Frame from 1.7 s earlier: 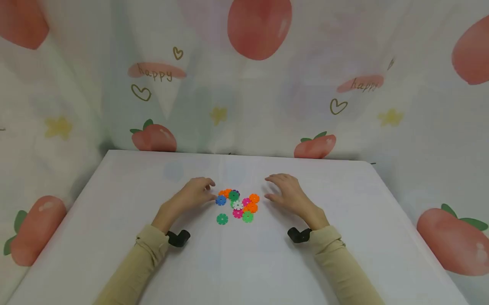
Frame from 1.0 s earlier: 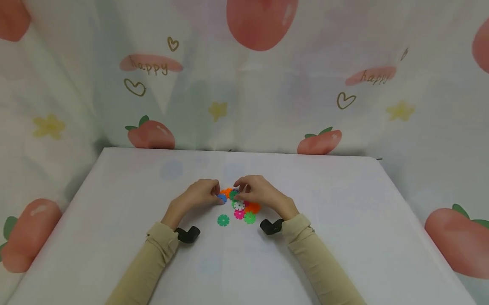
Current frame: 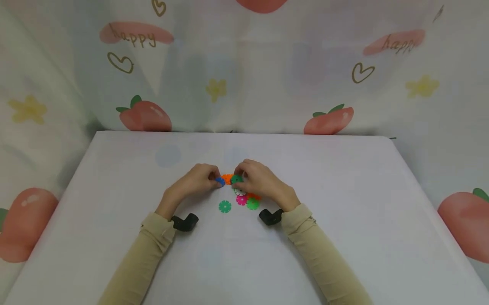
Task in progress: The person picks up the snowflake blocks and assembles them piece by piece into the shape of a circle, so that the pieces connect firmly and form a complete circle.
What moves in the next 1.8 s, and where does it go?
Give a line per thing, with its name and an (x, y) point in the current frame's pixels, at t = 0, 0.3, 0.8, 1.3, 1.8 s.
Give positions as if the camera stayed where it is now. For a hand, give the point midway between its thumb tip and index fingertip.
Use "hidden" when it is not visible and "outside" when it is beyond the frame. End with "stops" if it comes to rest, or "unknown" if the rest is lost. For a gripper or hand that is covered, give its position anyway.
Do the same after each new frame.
blue snowflake block: (221, 181) (223, 178) (227, 175) (230, 170) (232, 165)
teal green snowflake block: (237, 180) (236, 178) (237, 175) (240, 170) (240, 166)
left hand: (230, 183) (231, 181) (235, 177) (238, 173) (238, 168)
right hand: (243, 182) (243, 180) (242, 178) (246, 173) (247, 169)

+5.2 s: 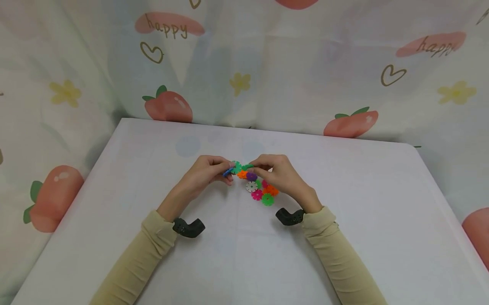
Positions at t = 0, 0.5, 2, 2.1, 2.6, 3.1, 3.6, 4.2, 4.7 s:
blue snowflake block: (228, 172) (230, 172) (232, 183) stops
teal green snowflake block: (237, 168) (237, 167) (232, 173) (231, 173) (231, 172) (234, 175) stops
teal green snowflake block: (247, 167) (246, 166) (236, 166) (235, 165) (235, 164) (239, 167) (241, 169) stops
white snowflake block: (251, 186) (251, 186) (251, 186) (251, 186) (251, 186) (252, 171) stops
right hand: (260, 170) (257, 170) (262, 184) (261, 185) (261, 187) (263, 175) stops

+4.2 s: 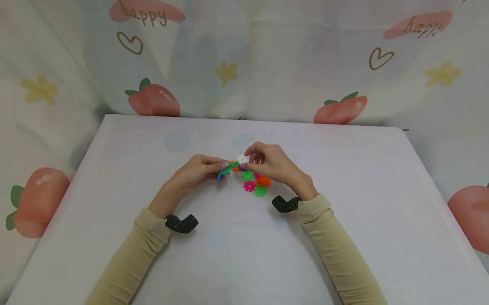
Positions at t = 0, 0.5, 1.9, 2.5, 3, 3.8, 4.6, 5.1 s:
blue snowflake block: (220, 176) (220, 176) (219, 188) stops
teal green snowflake block: (225, 171) (226, 171) (219, 180) (217, 184) (217, 185) (216, 183) stops
teal green snowflake block: (233, 165) (233, 164) (226, 175) stops
white snowflake block: (243, 160) (243, 161) (235, 166) stops
light green snowflake block: (248, 176) (248, 176) (248, 176) (248, 176) (248, 176) (249, 172) (242, 164) (241, 165)
right hand: (255, 162) (253, 163) (245, 166) (256, 168) (256, 174) (257, 173) (250, 166) (250, 167)

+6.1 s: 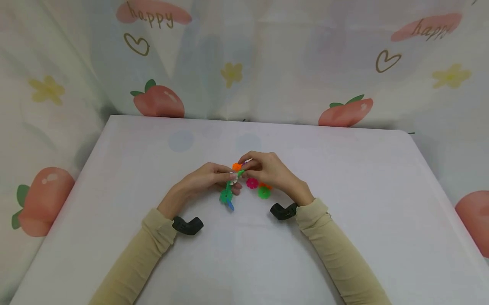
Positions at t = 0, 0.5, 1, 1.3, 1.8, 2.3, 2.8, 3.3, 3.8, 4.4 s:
white snowflake block: (233, 180) (229, 180) (228, 177) (230, 178) (231, 180) (231, 181) (229, 185) (229, 184) (226, 179) (222, 183)
light green snowflake block: (240, 173) (236, 172) (232, 171) (234, 172) (237, 171) (239, 172) (238, 176) (235, 174) (232, 173) (227, 177)
pink snowflake block: (252, 183) (252, 183) (253, 180) (253, 176) (249, 167) (247, 169) (246, 172) (245, 172) (242, 166) (235, 169)
right hand: (250, 169) (259, 175) (262, 181) (261, 173) (257, 164) (254, 166) (251, 170) (253, 165) (258, 166) (257, 169)

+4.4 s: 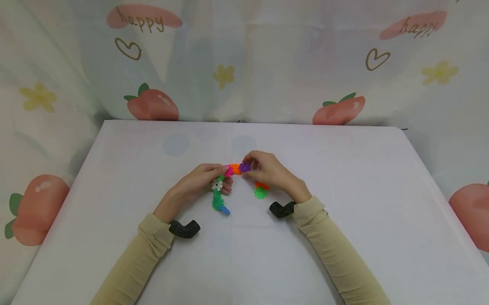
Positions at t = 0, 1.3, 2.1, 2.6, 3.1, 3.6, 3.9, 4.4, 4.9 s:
blue snowflake block: (225, 211) (228, 214) (247, 218) stops
teal green snowflake block: (218, 203) (220, 208) (237, 215) stops
teal green snowflake block: (216, 194) (218, 198) (231, 206) stops
white snowflake block: (217, 185) (218, 188) (227, 198) (224, 200) stops
light green snowflake block: (222, 178) (224, 180) (229, 189) (225, 191) stops
pink snowflake block: (228, 170) (231, 175) (232, 182) (227, 185) stops
purple snowflake block: (244, 168) (238, 172) (236, 175) stops

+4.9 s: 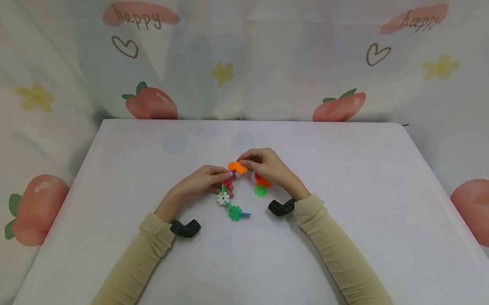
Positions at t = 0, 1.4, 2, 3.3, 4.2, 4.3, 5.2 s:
blue snowflake block: (245, 214) (248, 216) (253, 209) (254, 209) (262, 213) (263, 213) (261, 219)
teal green snowflake block: (235, 213) (238, 215) (243, 211) (244, 212) (253, 217) (253, 218) (251, 223)
teal green snowflake block: (228, 206) (231, 208) (235, 206) (235, 208) (243, 213) (244, 213) (242, 219)
white snowflake block: (223, 199) (225, 200) (227, 200) (226, 203) (236, 209) (235, 210) (234, 214)
light green snowflake block: (223, 190) (226, 192) (225, 192) (225, 195) (233, 201) (233, 201) (232, 204)
pink snowflake block: (228, 182) (229, 184) (224, 183) (223, 185) (229, 190) stops
purple snowflake block: (233, 173) (233, 176) hidden (228, 177) (233, 182) (234, 182) (234, 185)
orange snowflake block: (241, 169) (239, 170) (232, 170) (232, 172) (238, 176) (238, 176) (240, 180)
orange snowflake block: hidden hidden (267, 172) (264, 176) (254, 172) (253, 172) (249, 178)
right hand: (249, 163) (248, 163) (280, 170) (278, 177) (263, 174) (263, 174) (260, 179)

